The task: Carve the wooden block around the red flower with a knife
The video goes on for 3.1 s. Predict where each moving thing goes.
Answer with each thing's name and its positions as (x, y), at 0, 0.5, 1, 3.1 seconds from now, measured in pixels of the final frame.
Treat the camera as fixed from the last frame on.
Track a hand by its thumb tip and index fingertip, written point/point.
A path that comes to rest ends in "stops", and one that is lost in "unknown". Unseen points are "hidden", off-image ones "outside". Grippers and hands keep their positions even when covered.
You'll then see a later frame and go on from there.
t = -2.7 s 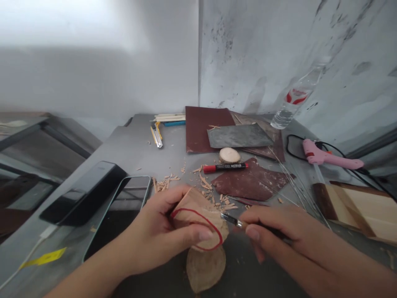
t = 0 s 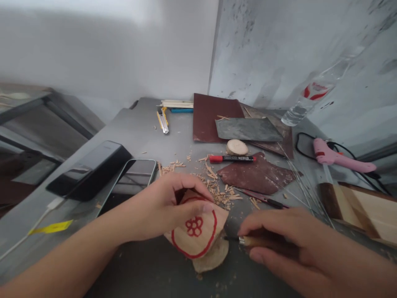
wooden block with red flower drawing: (195, 228) (201, 227) (206, 222) (203, 222)
wooden-handled carving knife: (261, 243) (257, 238) hidden (226, 250)
left hand: (215, 204)/(211, 205) (208, 276)/(222, 205) (195, 258)/(224, 197) (203, 229)/(189, 225)

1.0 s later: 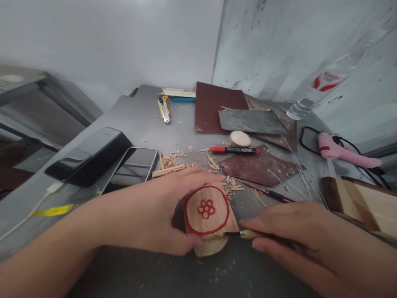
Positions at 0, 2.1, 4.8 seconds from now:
left hand: (197, 244)/(227, 186) (205, 216)/(191, 212) (204, 214)/(197, 218)

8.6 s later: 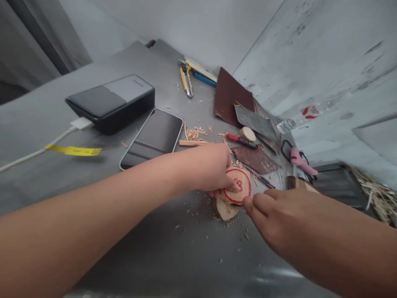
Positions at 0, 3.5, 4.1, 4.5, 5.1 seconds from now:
wooden block with red flower drawing: (238, 185) (239, 190) (239, 186) (237, 176) (239, 168)
wooden-handled carving knife: (242, 207) hidden (252, 227) (330, 208) (302, 170)
teardrop-shaped wood slice: (226, 209) (226, 209) (228, 204) (229, 196) (230, 185)
left hand: (235, 190)/(224, 189) (236, 191)/(226, 185) (233, 185)/(230, 182) (237, 171)/(231, 172) (243, 160)/(235, 163)

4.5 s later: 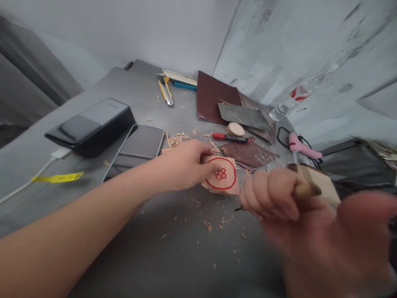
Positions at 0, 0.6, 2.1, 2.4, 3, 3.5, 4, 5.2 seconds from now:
wooden block with red flower drawing: (221, 175) (225, 166) stops
wooden-handled carving knife: (292, 194) (267, 158) (261, 164) (279, 189) (258, 184) (269, 181) (261, 178) (270, 185)
teardrop-shaped wood slice: (218, 196) (219, 185) stops
left hand: (220, 169)/(216, 171) (226, 157)/(221, 161) (225, 156)/(217, 168) (224, 156)/(220, 165) (225, 157)/(218, 167) (223, 157)/(218, 167) (225, 157)/(217, 168) (223, 158)/(222, 165)

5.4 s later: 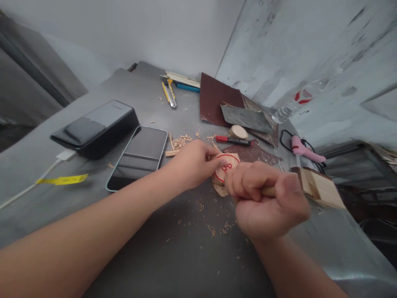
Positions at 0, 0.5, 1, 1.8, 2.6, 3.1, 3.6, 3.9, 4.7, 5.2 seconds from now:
wooden-handled carving knife: (265, 190) (275, 179) (276, 194) (276, 195) (292, 179) (278, 187) (272, 159) (295, 183) (276, 157) (290, 165)
left hand: (228, 160)/(221, 172) (228, 161)/(223, 169) (227, 160)/(224, 168) (226, 161)/(224, 168) (226, 159)/(219, 171) (227, 161)/(225, 168) (230, 161)/(224, 171) (228, 162)/(227, 167) (228, 161)/(221, 171) (232, 170)/(233, 156)
right hand: (281, 167)/(262, 205) (290, 153)/(272, 188) (298, 172)/(274, 204) (292, 180)/(274, 205) (316, 151)/(298, 185) (293, 163)/(277, 199) (289, 141)/(272, 168) (316, 158)/(300, 190) (278, 137)/(278, 165) (304, 140)/(288, 174)

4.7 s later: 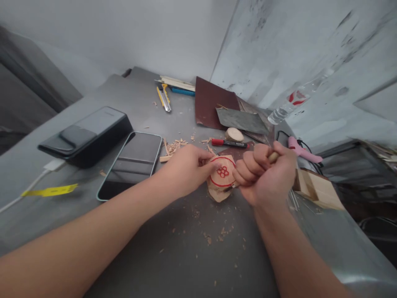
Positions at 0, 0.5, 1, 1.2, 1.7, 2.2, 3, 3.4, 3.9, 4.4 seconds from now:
wooden block with red flower drawing: (223, 171) (221, 172) (226, 173) (227, 172) (229, 177) (229, 177) (228, 176) (228, 175) (226, 172) (229, 177)
wooden-handled carving knife: (270, 160) (283, 168) (281, 182) (276, 168) (298, 178) (287, 169) (290, 180) (290, 175) (274, 179) (292, 172)
left hand: (222, 164)/(216, 175) (227, 174)/(228, 159) (228, 178)/(234, 174) (228, 177)/(232, 178) (226, 178)/(234, 165) (227, 179)/(232, 182) (227, 180)/(237, 169) (226, 179)/(235, 174) (227, 179)/(233, 184) (226, 178)/(235, 167)
right hand: (271, 140)/(272, 168) (295, 143)/(282, 178) (300, 163)/(280, 198) (297, 129)/(273, 177) (318, 157)/(298, 187) (302, 141)/(286, 181) (306, 156)/(293, 189) (308, 156)/(294, 187) (290, 158)/(272, 189) (302, 148)/(289, 180)

